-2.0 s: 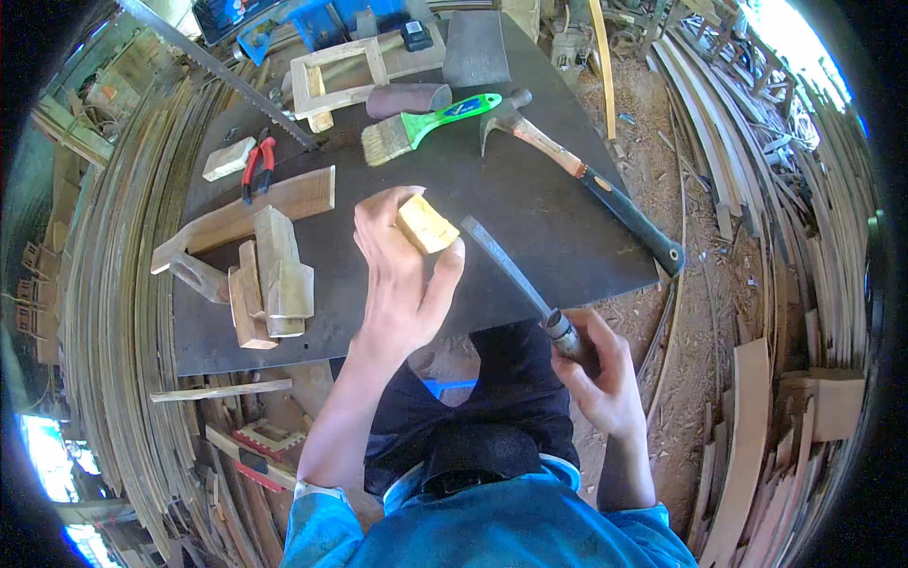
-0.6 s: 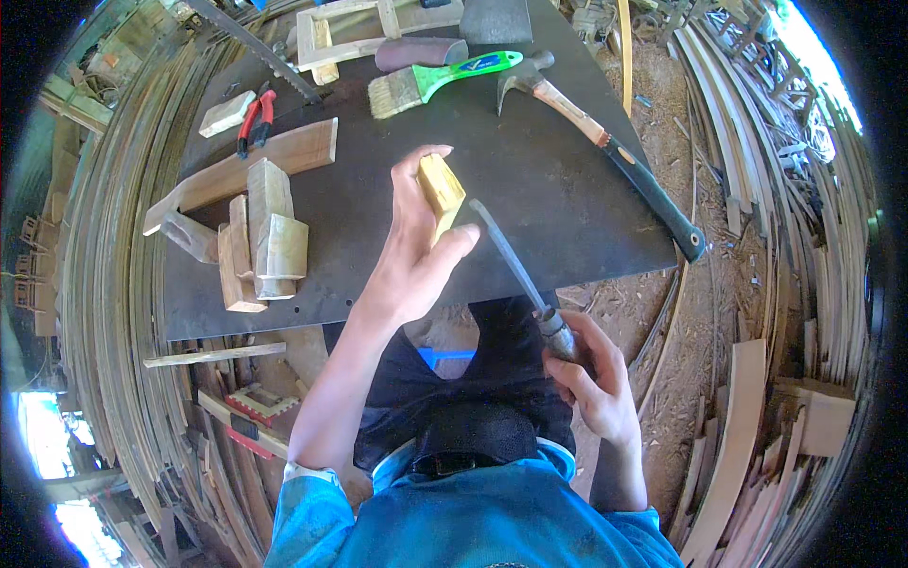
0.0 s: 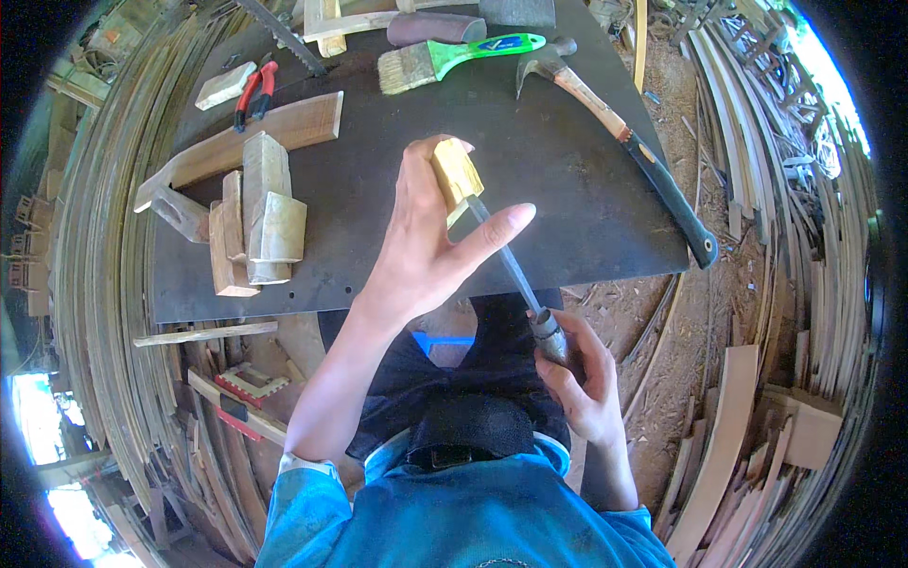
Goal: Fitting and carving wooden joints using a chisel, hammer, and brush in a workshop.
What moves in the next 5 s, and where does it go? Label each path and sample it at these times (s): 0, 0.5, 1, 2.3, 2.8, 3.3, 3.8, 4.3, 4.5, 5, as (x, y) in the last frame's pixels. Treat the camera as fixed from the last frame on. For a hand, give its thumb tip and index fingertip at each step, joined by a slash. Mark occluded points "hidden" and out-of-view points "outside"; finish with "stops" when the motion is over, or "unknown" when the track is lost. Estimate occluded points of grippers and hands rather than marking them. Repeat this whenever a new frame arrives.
small yellow wooden block: (455, 176) (461, 192) (457, 196) (442, 187) (420, 185) (429, 173) (417, 178) (410, 180) (430, 181) (452, 192)
wooden-handled chisel: (539, 317) (539, 331) (535, 330) (520, 317) (520, 315) (519, 312) (510, 309) (518, 307) (555, 291) (666, 323)
left hand: (525, 219)/(457, 149) (514, 215)/(459, 170) (508, 215)/(462, 183) (486, 189)/(453, 191) (488, 195)/(438, 164) (497, 201)/(428, 139) (500, 205)/(417, 155) (504, 195)/(400, 150) (498, 202)/(412, 149) (479, 201)/(456, 178)
right hand: (542, 363)/(540, 316) (531, 366)/(537, 329) (523, 360)/(538, 320) (505, 344)/(531, 306) (504, 345)/(522, 308) (508, 345)/(520, 310) (499, 343)/(514, 304) (508, 342)/(527, 300) (532, 345)/(574, 291) (689, 432)/(646, 330)

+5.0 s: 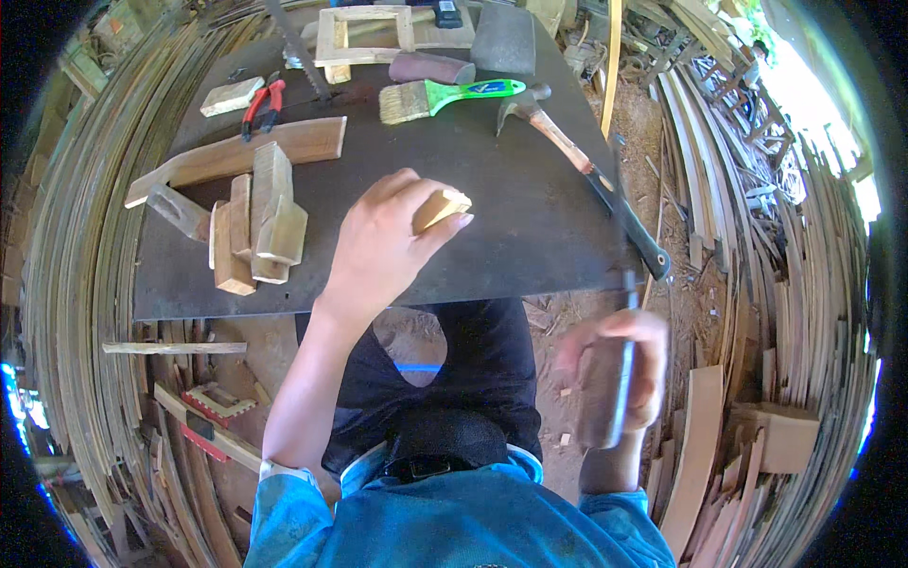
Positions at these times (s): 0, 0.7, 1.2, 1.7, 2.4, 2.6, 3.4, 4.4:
small yellow wooden block: (443, 209) (471, 236) stops
wooden-handled chisel: (623, 305) (594, 148) (499, 109) (494, 133) (487, 130) (499, 135) (516, 133) (499, 126)
claw hammer with black grip: (589, 169) (589, 169) (589, 169) (589, 169) (592, 171) (615, 174) (857, 238) (824, 268)
left hand: (463, 220)/(444, 200) (494, 242)/(486, 192) (503, 201)/(498, 183) (503, 193)/(513, 171) (501, 194)/(506, 180) (505, 194)/(510, 180) (510, 193)/(517, 179) (507, 188)/(516, 170)
right hand: (655, 391)/(607, 316) (570, 156)/(561, 112) (507, 120)/(505, 78) (603, 163)/(615, 148) (589, 176)/(603, 175) (622, 176)/(621, 179) unknown

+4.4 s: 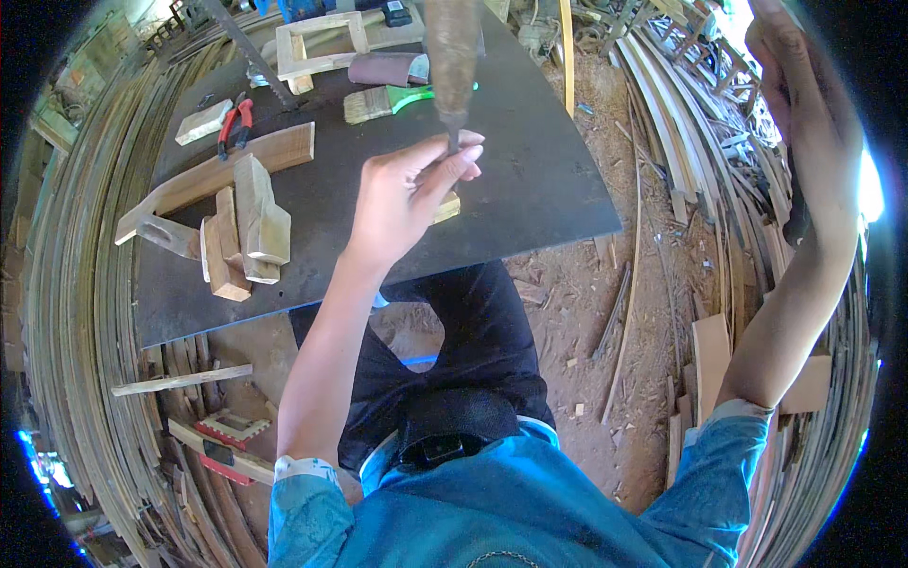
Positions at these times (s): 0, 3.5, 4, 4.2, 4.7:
wooden-handled chisel: (453, 102) (445, 107) (448, 125) (475, 112) (490, 123)
claw hammer with black grip: (794, 177) hidden hidden hidden (750, 192)
left hand: (469, 157)/(476, 141) (474, 164)/(480, 145) (470, 169)/(471, 161) (492, 167)/(495, 154) (506, 173)/(509, 162)

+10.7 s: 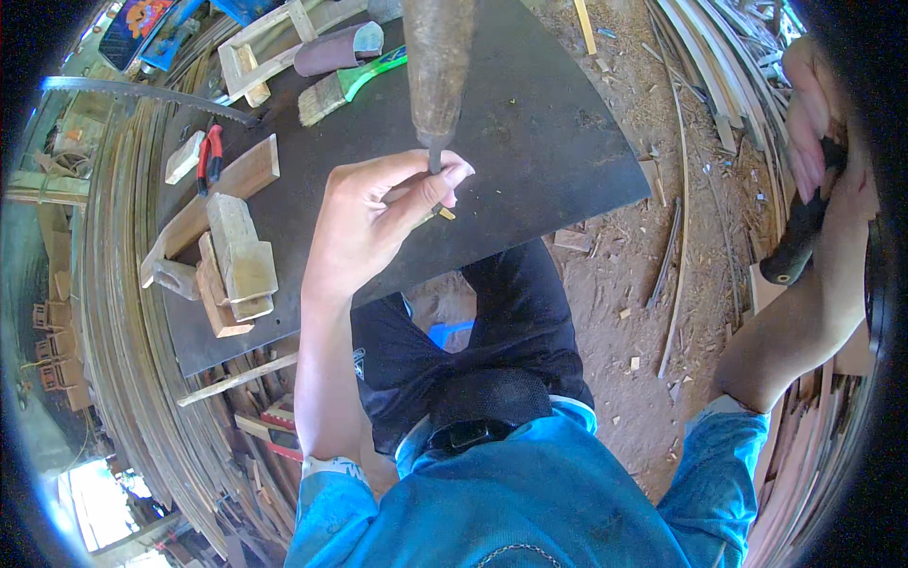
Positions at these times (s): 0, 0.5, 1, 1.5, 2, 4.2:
wooden-handled chisel: (436, 118) (493, 118) (482, 108) (411, 91) (430, 103) (415, 103)
claw hammer with black grip: (829, 163) hidden (784, 83) (807, 87) (798, 100) hidden
left hand: (452, 180)/(458, 167) (477, 190)/(482, 182) (474, 185)/(478, 183) (447, 160)/(454, 154) (449, 169)/(453, 153) (449, 170)/(450, 158)

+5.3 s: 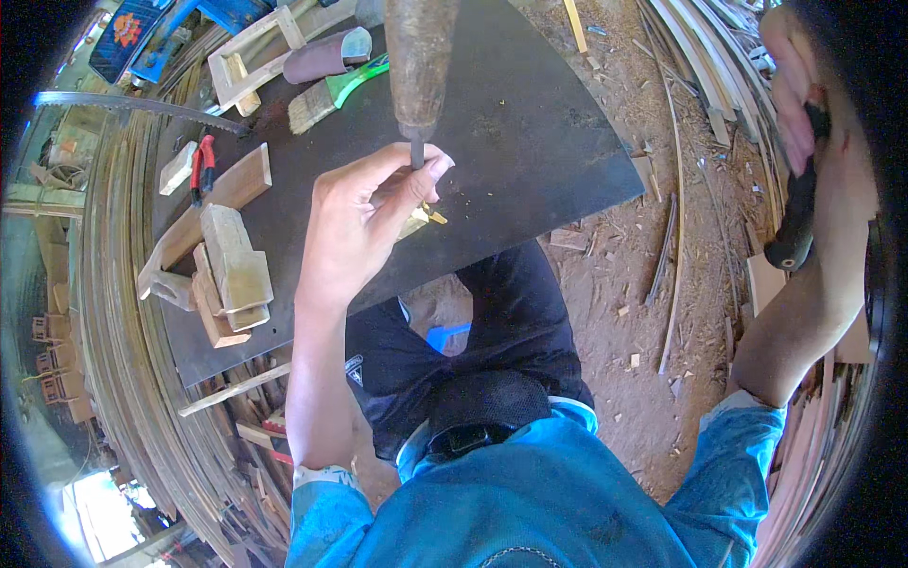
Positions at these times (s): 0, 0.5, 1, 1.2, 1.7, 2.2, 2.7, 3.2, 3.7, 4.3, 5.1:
small yellow wooden block: (414, 222) (414, 222) (414, 222) (414, 222) (414, 222) (414, 222) (414, 222) (414, 222) (395, 246) (370, 263) (370, 263)
wooden-handled chisel: (417, 111) (419, 108) (381, 102) (394, 104) (425, 110) (404, 115) (372, 81) (354, 174) (383, 164) (363, 155) (345, 142)
claw hammer with black grip: hidden hidden (768, 112) (756, 110) (780, 114) (709, 175) (629, 278) (606, 292) (601, 287) stops
left hand: (440, 174)/(441, 160) (440, 173)/(443, 164) (429, 166)/(429, 159) (428, 169)/(429, 162) (445, 177)/(440, 171) (434, 170)/(438, 165) (408, 138)/(426, 119) (375, 224)/(374, 218) (381, 201)/(381, 227) (354, 192)/(361, 209) (359, 199)/(382, 165)

